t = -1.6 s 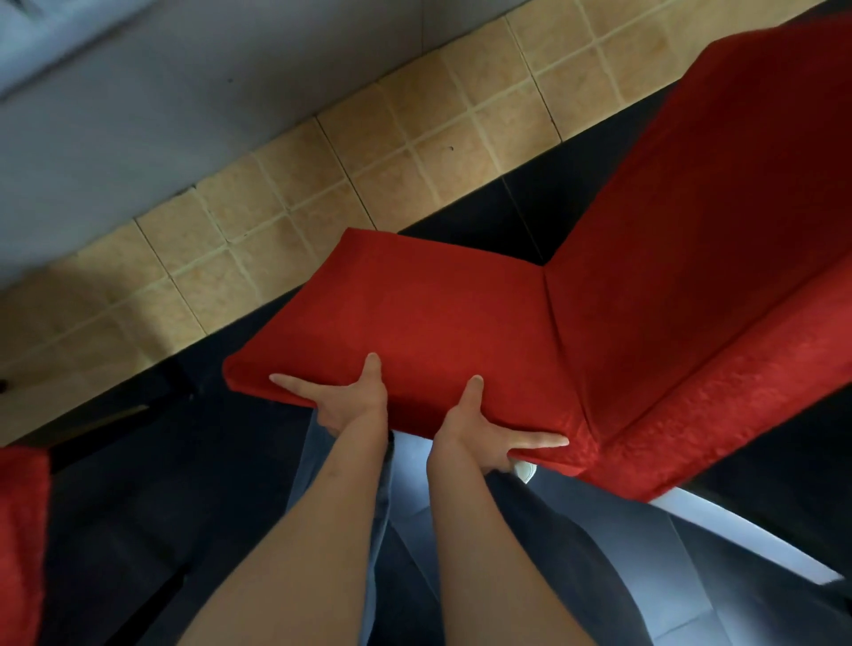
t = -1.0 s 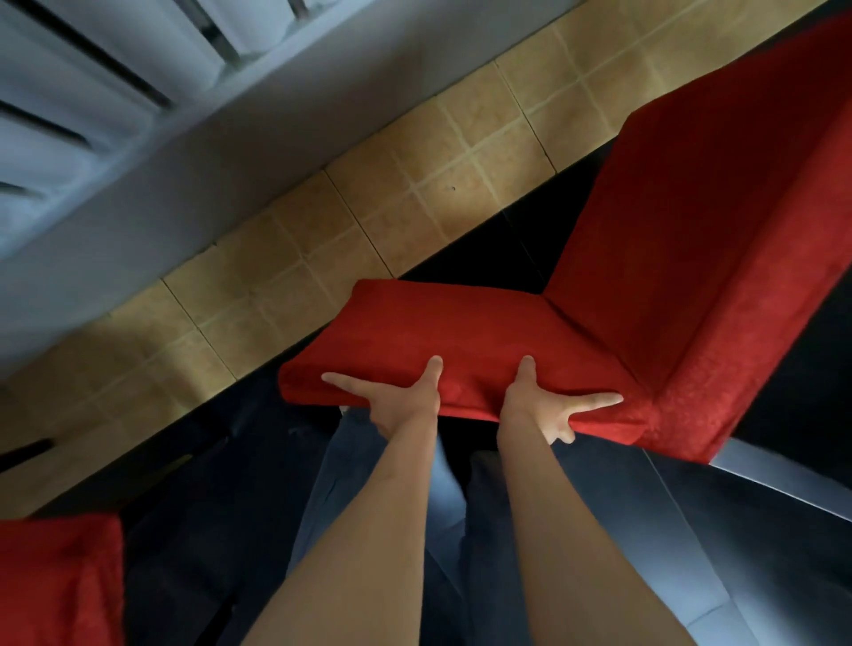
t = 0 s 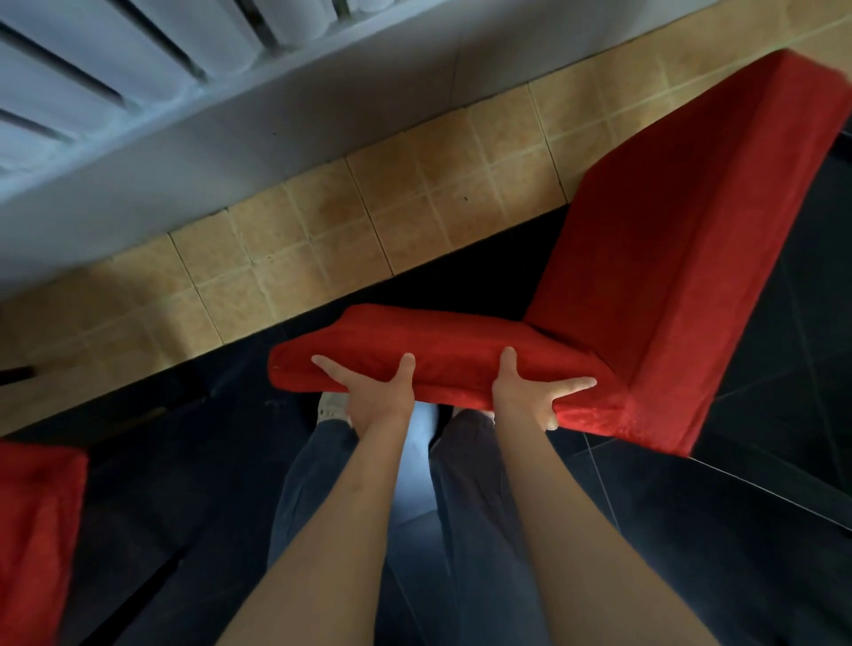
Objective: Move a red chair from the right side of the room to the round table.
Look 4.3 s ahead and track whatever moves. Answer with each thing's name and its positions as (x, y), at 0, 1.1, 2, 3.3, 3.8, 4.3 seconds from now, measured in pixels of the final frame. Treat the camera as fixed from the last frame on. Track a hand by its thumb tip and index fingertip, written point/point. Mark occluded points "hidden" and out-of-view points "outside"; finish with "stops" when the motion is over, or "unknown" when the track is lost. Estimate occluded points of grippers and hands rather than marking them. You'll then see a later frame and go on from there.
red fabric-covered chair: (586, 333) (536, 336) (533, 348) (586, 386) (734, 430) outside
left hand: (408, 355)/(311, 361) (333, 396)/(321, 324) (327, 398)/(313, 329) (273, 440)/(273, 399) (324, 464)/(352, 407) (506, 575)/(567, 517)
right hand: (510, 346)/(575, 383) (393, 404)/(414, 326) (413, 392)/(427, 362) (438, 449)/(463, 410) (542, 505)/(577, 465) outside

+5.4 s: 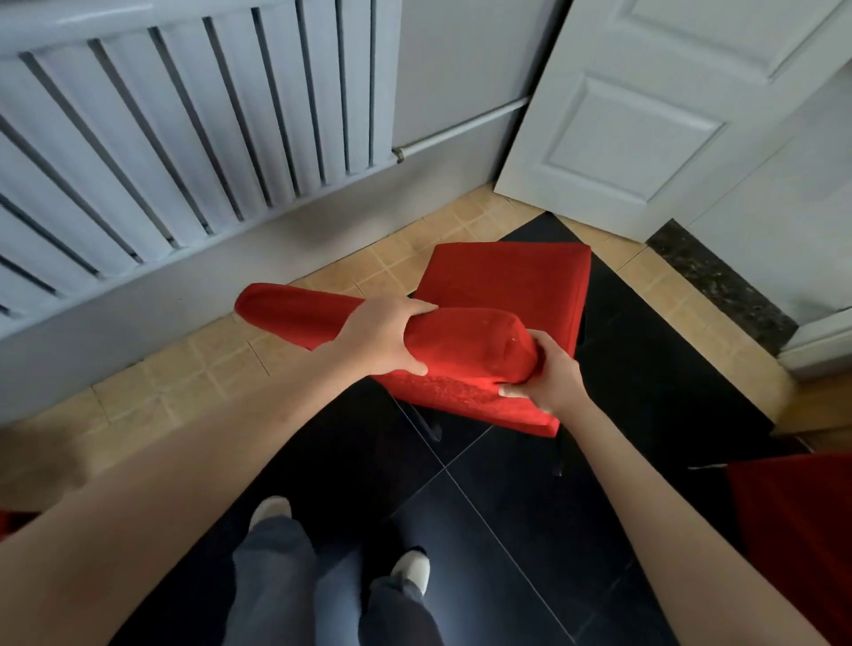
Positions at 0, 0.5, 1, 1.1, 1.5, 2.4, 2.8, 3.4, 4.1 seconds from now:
red fabric-covered chair: (459, 326) (512, 353) (601, 399) (613, 403) (629, 419) (624, 408) (610, 395) (599, 418) (564, 460)
left hand: (429, 370)/(438, 301) (467, 393)/(469, 323) (554, 437)/(552, 370) (564, 442)/(560, 375) (585, 460)/(590, 393) (623, 444)/(596, 391) (622, 438)/(585, 395) (594, 455)/(568, 410) (535, 477)/(538, 431)
right hand: (495, 395)/(520, 334) (557, 412)/(594, 339) (683, 475)/(715, 403) (690, 479)/(721, 412) (702, 513)/(727, 449) (669, 501)/(686, 447) (664, 491)/(686, 455) (636, 520)/(672, 502) (554, 560)/(605, 580)

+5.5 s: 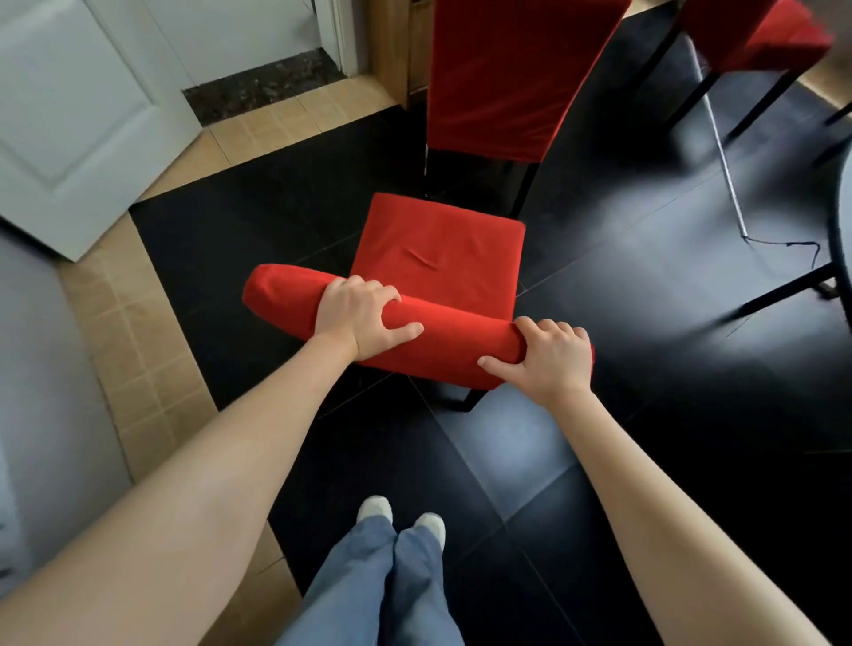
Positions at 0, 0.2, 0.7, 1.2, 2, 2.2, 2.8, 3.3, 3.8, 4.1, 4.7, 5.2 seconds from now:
red fabric-covered chair: (433, 304) (428, 314) (399, 338) (386, 350) (357, 355) (359, 357) (362, 371) (325, 360) (297, 369) (282, 378) (280, 360) (312, 340)
left hand: (421, 323)/(393, 303) (415, 329)/(390, 308) (390, 353)/(377, 323) (378, 366)/(367, 335) (340, 370)/(350, 336) (344, 369)/(354, 335) (347, 361)/(348, 337) (323, 373)/(342, 348) (293, 376)/(319, 351) (277, 378)/(309, 352) (272, 366)/(302, 342) (305, 350)/(334, 331)
right hand: (480, 361)/(520, 336) (473, 371)/(517, 348) (442, 407)/(498, 394) (427, 421)/(488, 415) (373, 432)/(448, 439) (371, 431)/(446, 431) (362, 434)/(428, 448) (334, 443)/(403, 471) (289, 448)/(366, 487) (265, 451)/(343, 497) (247, 422)/(331, 461) (282, 403)/(359, 450)

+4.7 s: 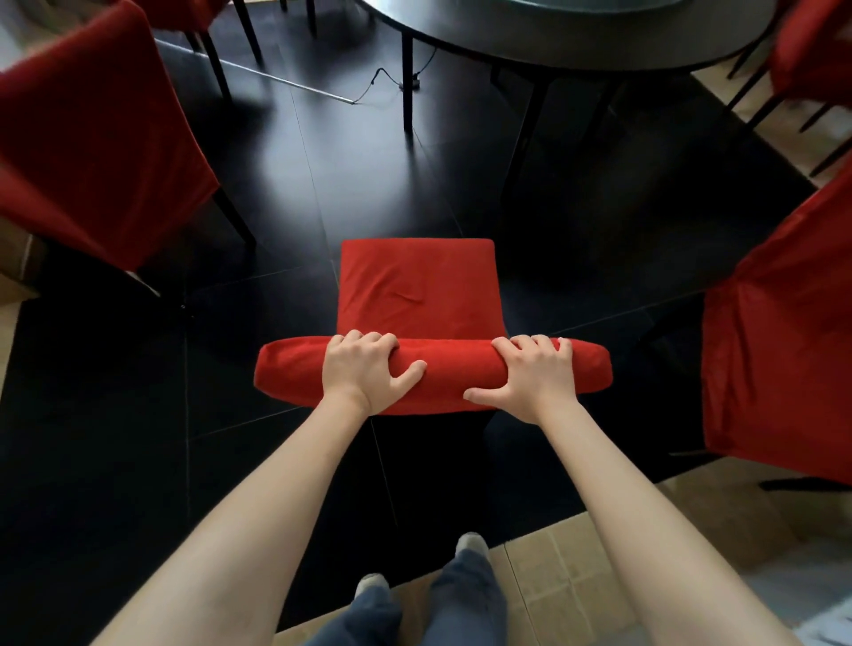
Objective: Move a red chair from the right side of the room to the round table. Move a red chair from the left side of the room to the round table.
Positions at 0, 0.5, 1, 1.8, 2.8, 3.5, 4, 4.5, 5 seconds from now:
red fabric-covered chair: (426, 336) (424, 319) (426, 288) (438, 234) (457, 177) (460, 165) (352, 85) stops
left hand: (420, 358)/(389, 353) (415, 327)/(387, 324) (415, 275)/(391, 278) (429, 193)/(409, 203) (450, 111)/(428, 127) (450, 105)/(430, 109) (309, 65)/(283, 55) (114, 38)/(78, 31) (46, 33)/outside
right hand: (462, 389)/(498, 349) (454, 358)/(494, 327) (451, 304)/(494, 286) (460, 220)/(499, 214) (474, 134)/(509, 139) (477, 122)/(507, 120) (368, 89)/(383, 58) (189, 58)/(195, 18) (113, 35)/outside

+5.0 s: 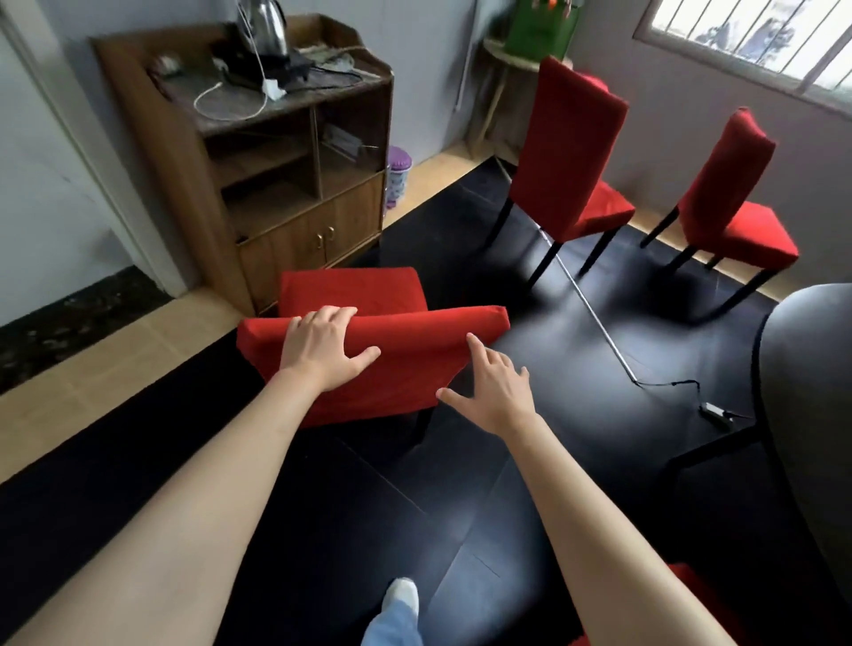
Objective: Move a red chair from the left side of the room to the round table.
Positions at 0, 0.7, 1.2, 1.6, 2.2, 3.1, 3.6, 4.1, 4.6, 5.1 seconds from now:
red fabric-covered chair: (366, 340) (363, 343) (365, 345) (375, 354) (389, 371) (392, 380) (389, 390) (389, 400) (391, 414) (386, 425)
left hand: (377, 346)/(350, 304) (374, 328)/(340, 302) (371, 327)/(339, 310) (359, 335)/(339, 331) (346, 349)/(333, 346) (339, 359)/(330, 350) (323, 364)/(315, 355) (303, 370)/(307, 359) (297, 380)/(300, 367) (274, 381)/(289, 370)
right hand: (436, 388)/(472, 329) (416, 342)/(430, 305) (411, 343)/(434, 322) (400, 359)/(437, 345) (382, 392)/(432, 383) (368, 399)/(426, 399) (344, 417)/(407, 419) (325, 426)/(386, 439) (300, 436)/(366, 456) (276, 445)/(344, 474)

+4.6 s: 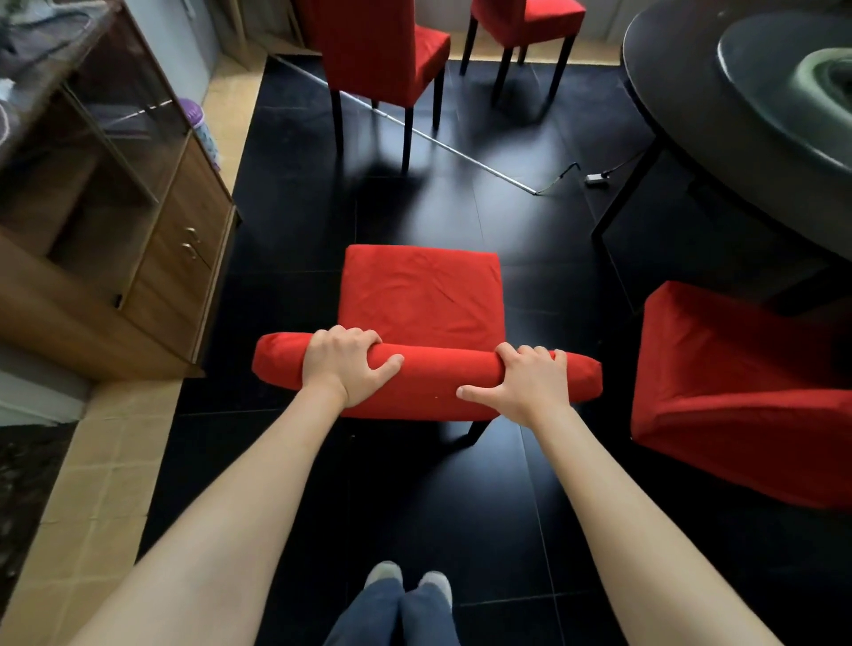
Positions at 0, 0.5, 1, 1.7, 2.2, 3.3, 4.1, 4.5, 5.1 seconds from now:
red fabric-covered chair: (425, 342) (424, 359) (411, 384) (395, 381) (381, 358) (407, 269) (456, 225) (477, 195) (501, 168)
left hand: (399, 353)/(375, 346) (392, 365)/(372, 355) (377, 386)/(366, 367) (357, 374)/(349, 359) (354, 357)/(350, 345) (382, 257)/(378, 257) (433, 207)/(427, 212) (459, 179)/(449, 187) (487, 150)/(478, 162)
right hand: (457, 386)/(500, 364) (448, 408)/(499, 389) (425, 442)/(487, 427) (399, 435)/(467, 427) (392, 413)/(460, 407) (412, 311)/(468, 312) (460, 257)/(511, 262) (481, 226)/(531, 234) (506, 198)/(550, 208)

